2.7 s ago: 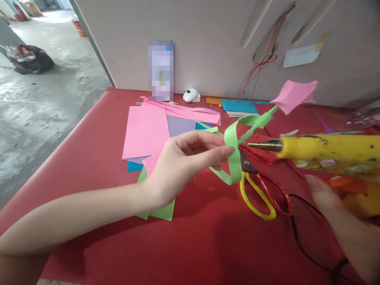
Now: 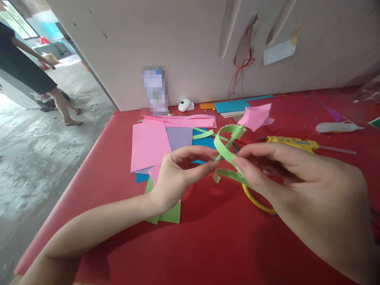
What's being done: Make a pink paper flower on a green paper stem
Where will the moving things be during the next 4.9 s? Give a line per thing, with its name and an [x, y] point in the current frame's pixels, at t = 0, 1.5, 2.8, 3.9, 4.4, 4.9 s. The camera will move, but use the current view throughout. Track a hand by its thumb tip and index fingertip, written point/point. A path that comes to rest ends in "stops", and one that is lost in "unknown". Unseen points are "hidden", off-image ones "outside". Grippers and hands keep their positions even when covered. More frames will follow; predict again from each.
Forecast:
pink paper flower with green stem and spiral strip: [232, 141] [230, 143] [236, 153] [224, 144] [220, 150] [212, 160]
left hand: [221, 164]/[216, 157] [225, 171]/[226, 165] [224, 168]/[219, 175] [217, 157]/[211, 152] [214, 159]/[221, 140] [217, 153]/[214, 151]
right hand: [238, 157]/[237, 162] [236, 158]/[235, 164] [227, 162]/[227, 171] [214, 159]/[214, 162] [215, 164]/[212, 166] [212, 171]/[217, 179]

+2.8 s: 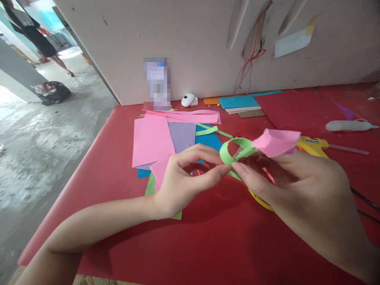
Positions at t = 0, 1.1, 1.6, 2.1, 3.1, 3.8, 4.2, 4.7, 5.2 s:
pink paper flower with green stem and spiral strip: [246, 150] [232, 141] [229, 147] [219, 157] [226, 152] [233, 151] [235, 148] [241, 143] [250, 135]
left hand: [232, 166]/[227, 173] [225, 155]/[218, 149] [222, 157]/[230, 136] [225, 150]/[222, 148] [228, 156]/[227, 143] [222, 161]/[235, 160] [233, 173]/[237, 175] [222, 154]/[225, 164] [220, 147]/[242, 146]
right hand: [236, 160]/[235, 169] [221, 157]/[221, 159] [223, 162]/[219, 163] [219, 169]/[224, 178] [216, 164]/[219, 172] [224, 161]/[220, 156] [224, 160]/[225, 161] [233, 151]/[236, 154] [242, 139]/[244, 139]

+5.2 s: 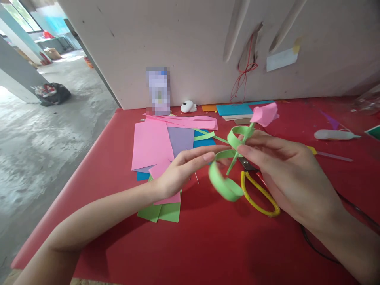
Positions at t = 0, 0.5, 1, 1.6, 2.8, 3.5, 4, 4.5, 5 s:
left hand: [216, 151]/[236, 151] [230, 175]/[229, 154] [226, 167]/[220, 150] [226, 164]/[217, 147] [223, 161]/[211, 152] [226, 169]/[221, 150] [222, 160]/[209, 136] [226, 170]/[218, 149] [224, 165]/[212, 135]
right hand: [235, 145]/[237, 145] [231, 151]/[233, 148] [227, 153]/[231, 153] [228, 151]/[230, 152] [230, 153]/[231, 152] [231, 147]/[234, 153] [228, 151]/[234, 161] [228, 153]/[233, 150] [233, 143]/[235, 152]

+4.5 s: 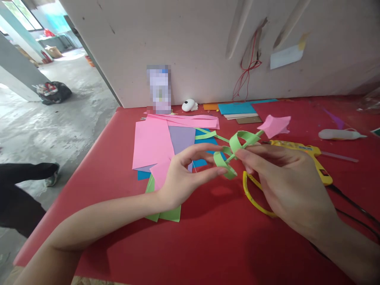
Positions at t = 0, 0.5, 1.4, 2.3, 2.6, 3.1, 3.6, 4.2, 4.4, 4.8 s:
pink paper flower with green stem and spiral strip: [246, 143] [244, 142] [245, 142] [265, 151] [265, 141] [264, 136] [262, 137] [243, 130] stops
left hand: [229, 170]/[220, 149] [227, 165]/[214, 134] [226, 165]/[214, 139] [224, 170]/[211, 138] [227, 170]/[212, 143] [225, 167]/[214, 133] [227, 163]/[214, 136] [221, 156]/[207, 132] [220, 154]/[207, 132] [221, 156]/[209, 137]
right hand: [231, 153]/[236, 150] [237, 143]/[238, 152] [232, 150]/[234, 150] [222, 170]/[234, 153] [224, 166]/[230, 157] [224, 162]/[233, 162] [223, 162]/[230, 167] [226, 156]/[229, 160] [225, 156]/[231, 160] [228, 153]/[230, 159]

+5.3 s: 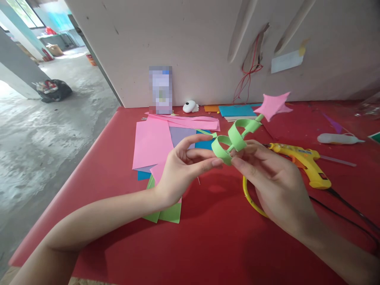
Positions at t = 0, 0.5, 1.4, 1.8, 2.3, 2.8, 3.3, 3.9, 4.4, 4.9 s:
pink paper flower with green stem and spiral strip: [245, 132] [221, 122] [235, 137] [233, 136] [233, 136] [236, 136] [256, 152] [259, 156] [238, 137] [236, 135]
left hand: [222, 159]/[212, 139] [209, 142]/[196, 126] [218, 155]/[208, 133] [218, 155]/[212, 140] [217, 155]/[210, 142] [221, 157]/[212, 137] [232, 172]/[224, 139] [233, 174]/[227, 142] [223, 156]/[210, 129] [221, 156]/[209, 129]
right hand: [231, 154]/[230, 161] [231, 149]/[232, 146] [216, 162]/[217, 145] [216, 160]/[213, 147] [216, 161]/[213, 149] [218, 161]/[215, 151] [222, 184]/[223, 167] [227, 185]/[218, 167] [225, 158]/[221, 158] [226, 155]/[225, 151]

